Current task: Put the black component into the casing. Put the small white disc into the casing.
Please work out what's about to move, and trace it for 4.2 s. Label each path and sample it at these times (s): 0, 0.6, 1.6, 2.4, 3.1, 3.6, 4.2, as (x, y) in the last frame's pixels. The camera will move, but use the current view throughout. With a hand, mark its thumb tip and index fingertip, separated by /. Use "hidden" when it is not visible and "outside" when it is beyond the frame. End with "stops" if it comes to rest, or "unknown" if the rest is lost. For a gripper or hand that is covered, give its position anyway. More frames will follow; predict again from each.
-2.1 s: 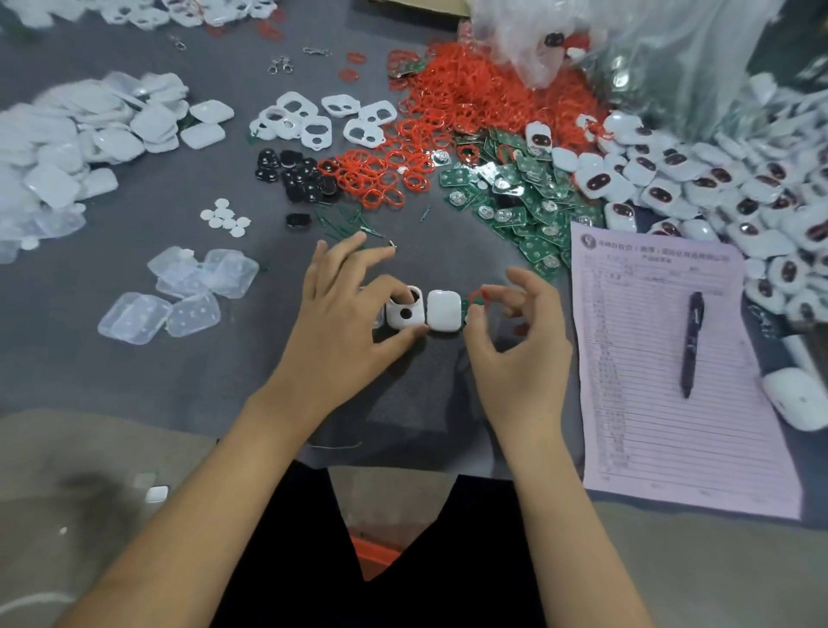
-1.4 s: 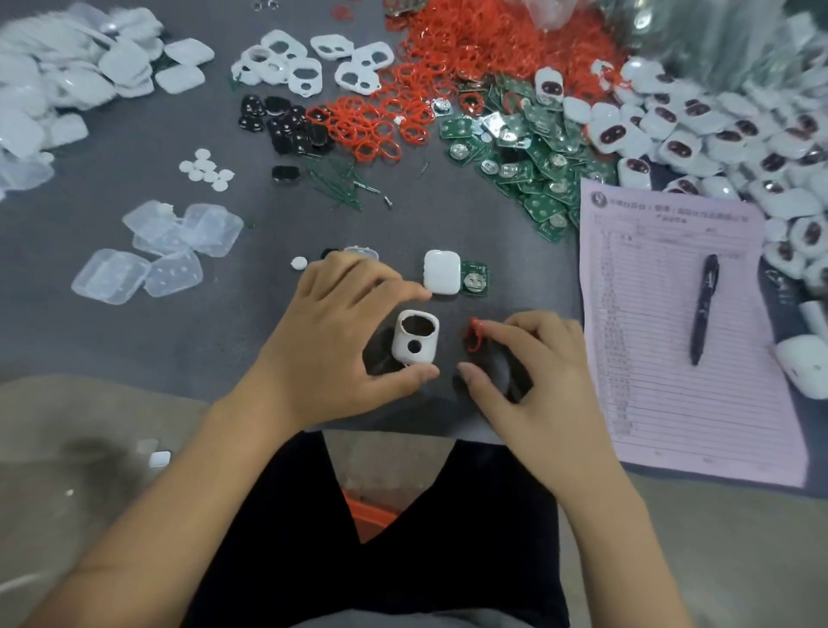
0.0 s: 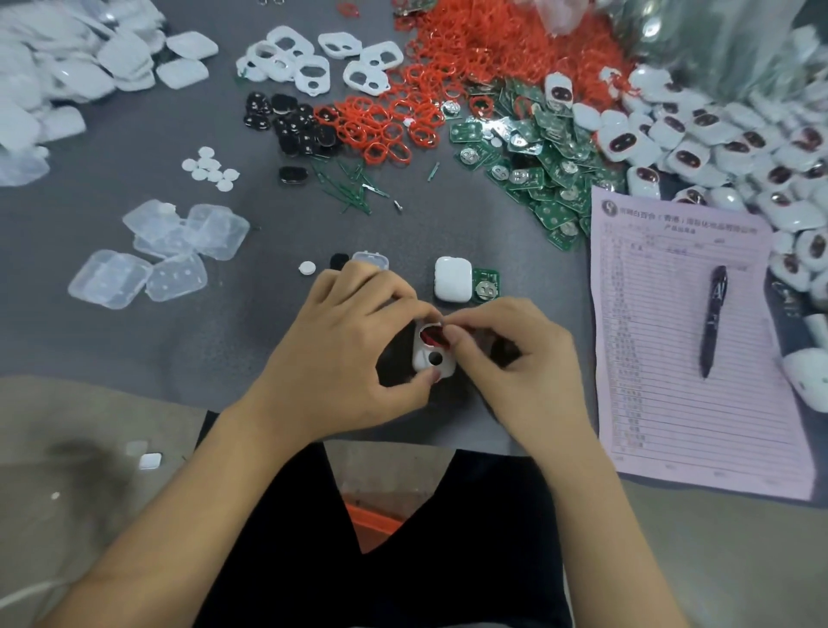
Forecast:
white casing with two holes: (433, 348) (435, 346) (434, 346) (427, 352) (427, 353) (423, 321) (435, 327)
red oval ring: (436, 335) (437, 333) (436, 332) (431, 339) (428, 338) (424, 307) (435, 310)
left hand: (430, 367)/(426, 317) (439, 361)/(430, 309) (452, 366)/(422, 310) (454, 380)/(419, 327) (456, 388)/(420, 326) (453, 359)/(414, 293) (423, 312)/(445, 300)
right hand: (451, 332)/(444, 325) (456, 327)/(451, 331) (449, 340)/(442, 316) (441, 353)/(437, 327) (433, 342)/(432, 330) (448, 310)/(423, 322) (454, 312)/(448, 328)

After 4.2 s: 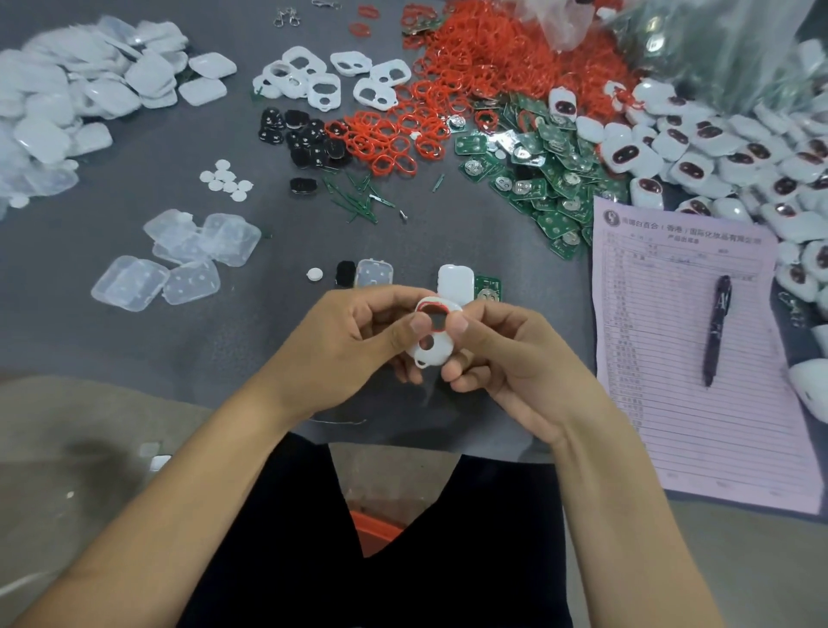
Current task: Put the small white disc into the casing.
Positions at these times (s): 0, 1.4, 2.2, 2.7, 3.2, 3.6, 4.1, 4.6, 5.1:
white casing with two holes: (435, 331) (433, 326) (432, 312) (423, 317) (425, 312) (419, 316) (427, 313) (418, 316) (416, 316)
red oval ring: (435, 315) (433, 314) (434, 305) (429, 305) (431, 305) (427, 308) (433, 300) (423, 301) (421, 302)
left hand: (424, 317)/(446, 306) (421, 310)/(431, 315) (424, 303)/(452, 297) (426, 307)/(440, 311) (426, 305)/(446, 307) (428, 308)/(446, 300) (425, 300)/(445, 274) (422, 307)/(437, 291) (423, 307)/(434, 291)
right hand: (453, 317)/(447, 333) (441, 294)/(424, 317) (458, 305)/(437, 308) (448, 301)/(426, 313) (443, 282)/(421, 312) (432, 291)/(415, 314) (458, 302)/(428, 311) (444, 297)/(418, 315) (442, 298)/(419, 314)

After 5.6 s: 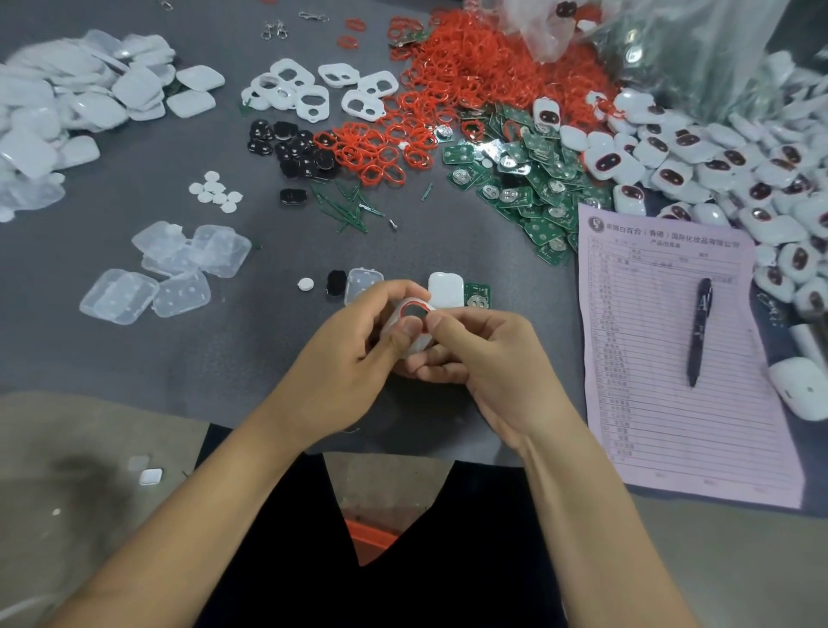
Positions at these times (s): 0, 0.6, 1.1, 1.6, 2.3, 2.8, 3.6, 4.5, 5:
white casing with two holes: (409, 325) (422, 311) (419, 316) (422, 313) (422, 306) (421, 316) (420, 325) (427, 327) (314, 287)
red oval ring: (414, 312) (424, 317) (421, 326) (426, 324) hidden hidden hidden hidden (314, 274)
left hand: (418, 318)/(427, 300) (413, 302)/(432, 297) (414, 310)/(423, 306) (419, 311)/(424, 313) (422, 320)/(425, 293) (422, 331)/(435, 295) (427, 348)/(437, 304) (436, 348)/(439, 300) (283, 256)/(335, 256)
right hand: (431, 318)/(411, 328) (435, 300)/(417, 309) (436, 312)/(417, 318) (440, 314)/(422, 307) (430, 316)/(417, 325) (431, 327)/(415, 330) (431, 335)/(416, 340) (437, 335)/(421, 342) (423, 308)/(409, 333)

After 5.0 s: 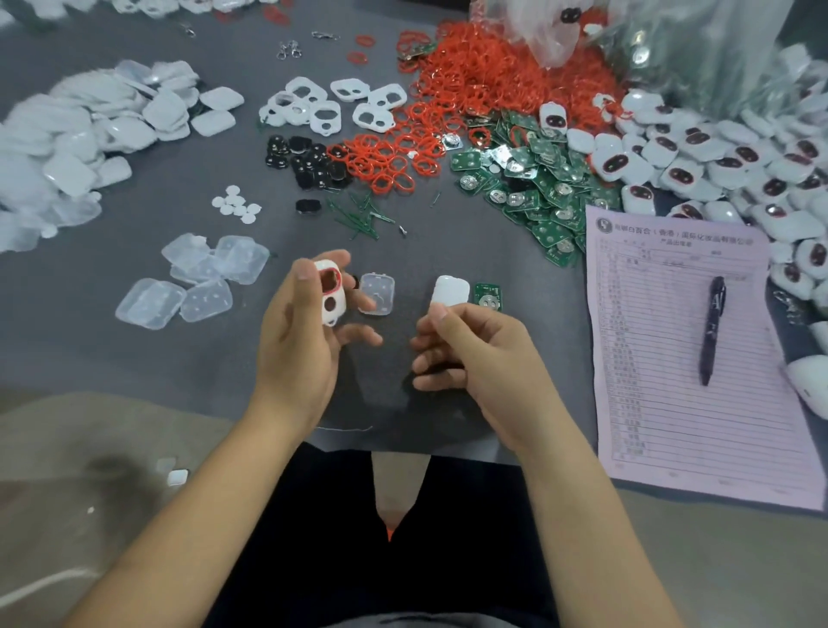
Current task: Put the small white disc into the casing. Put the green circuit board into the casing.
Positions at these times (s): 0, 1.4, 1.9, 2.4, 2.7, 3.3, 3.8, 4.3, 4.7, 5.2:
white casing with two holes: (329, 291) (303, 266) (309, 253) (321, 256) (322, 257) (308, 263) (301, 258) (292, 279) (307, 282) (312, 285)
red oval ring: (329, 280) (296, 254) (300, 247) (311, 252) (312, 249) (300, 249) (292, 248) (298, 260) (303, 269) (310, 273)
black oval component: (350, 287) (350, 287) (350, 287) (350, 287) (350, 287) (350, 287) (347, 288) (372, 276) (371, 267) (376, 278)
left hand: (300, 263)/(348, 262) (295, 257)/(305, 241) (310, 260)/(318, 260) (325, 270)/(322, 245) (321, 271)/(316, 239) (295, 260)/(296, 243) (286, 259)/(285, 237) (273, 250)/(298, 253) (281, 250)/(332, 253) (289, 256)/(330, 248)
right hand: (432, 310)/(420, 334) (370, 270)/(368, 255) (381, 263)/(369, 251) (380, 265)/(375, 262) (387, 260)/(380, 266) (361, 315)/(355, 316) (342, 300)/(348, 272) (393, 272)/(375, 275) (382, 284)/(381, 256) (389, 291)/(375, 264)

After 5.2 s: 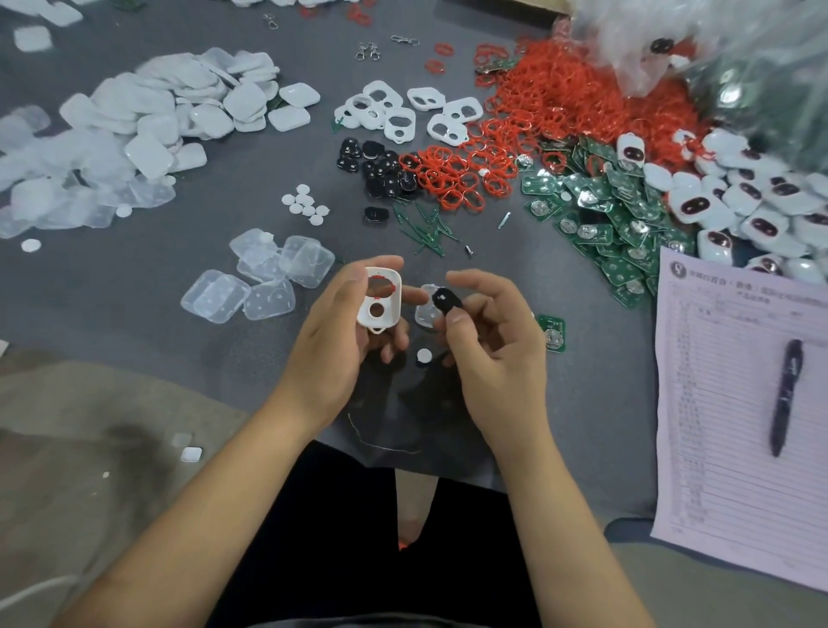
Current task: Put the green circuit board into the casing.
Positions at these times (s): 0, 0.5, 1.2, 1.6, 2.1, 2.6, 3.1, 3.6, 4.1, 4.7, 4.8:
white casing with two holes: (379, 299) (409, 314) (428, 310) (433, 311) (430, 317) (427, 315) (426, 317) (424, 315) (424, 311) (385, 302) (383, 306)
black oval component: (446, 300) (428, 309) (427, 299) (431, 302) (426, 304) (425, 302) (421, 304) (421, 303) (420, 300) (375, 291) (370, 296)
left hand: (362, 268)/(402, 263) (399, 286)/(423, 299) (408, 305)/(432, 290) (416, 307)/(429, 300) (424, 316)/(438, 299) (420, 309)/(428, 301) (421, 312)/(433, 301) (420, 311)/(436, 302) (409, 305)/(432, 296) (387, 288)/(404, 285) (384, 293)/(402, 290)
right hand: (456, 314)/(448, 286) (444, 313)/(438, 295) (446, 303)/(454, 310) (446, 306)/(446, 299) (446, 301)/(440, 299) (445, 305)/(434, 293) (440, 303)/(431, 302) (441, 302)/(432, 302) (443, 298)/(435, 297) (430, 356)/(426, 350) (433, 349)/(430, 350)

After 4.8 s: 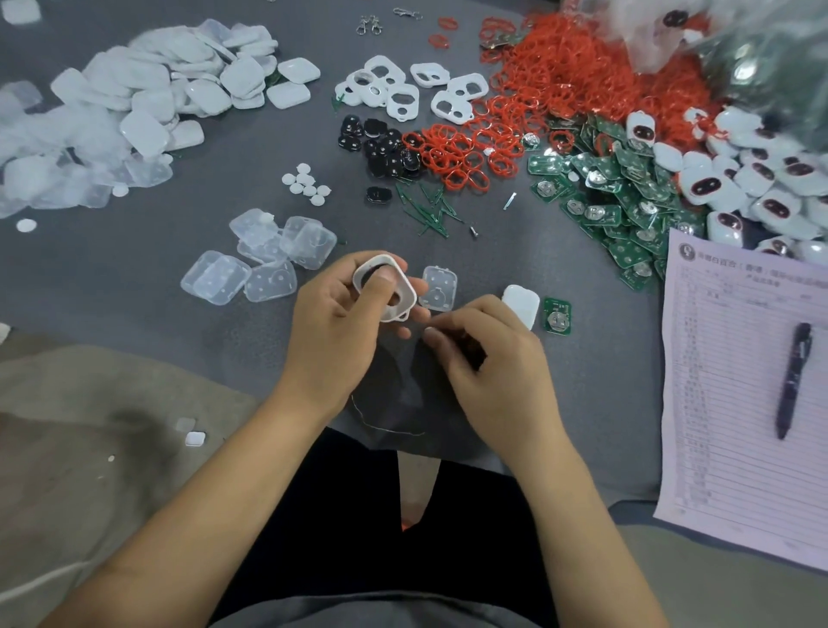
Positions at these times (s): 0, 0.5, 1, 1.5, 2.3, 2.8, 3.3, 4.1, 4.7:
white casing with two holes: (386, 287) (425, 286) (439, 297) (444, 305) (450, 306) (452, 309) (456, 313) (455, 319) (449, 310)
black oval component: (373, 276) (412, 278) (423, 292) (432, 297) (436, 299) (439, 304) (443, 306) (441, 313) (437, 301)
small white disc: hidden (489, 301) (484, 302) (489, 303) (479, 305) (470, 307) hidden hidden hidden
left hand: (387, 274)/(405, 270) (412, 288)/(427, 264) (432, 291)/(445, 300) (438, 297)/(457, 301) (444, 297)/(461, 301) (449, 305)/(464, 304) (453, 308)/(463, 309) (460, 310)/(469, 312) (448, 303)/(462, 312)
right hand: (437, 332)/(434, 332) (498, 297)/(478, 304) (486, 305)/(473, 293) (499, 300)/(481, 295) (482, 312)/(481, 292) (485, 307)/(482, 310) (473, 309)/(484, 301) (473, 320)/(466, 303) (561, 311)/(579, 290)

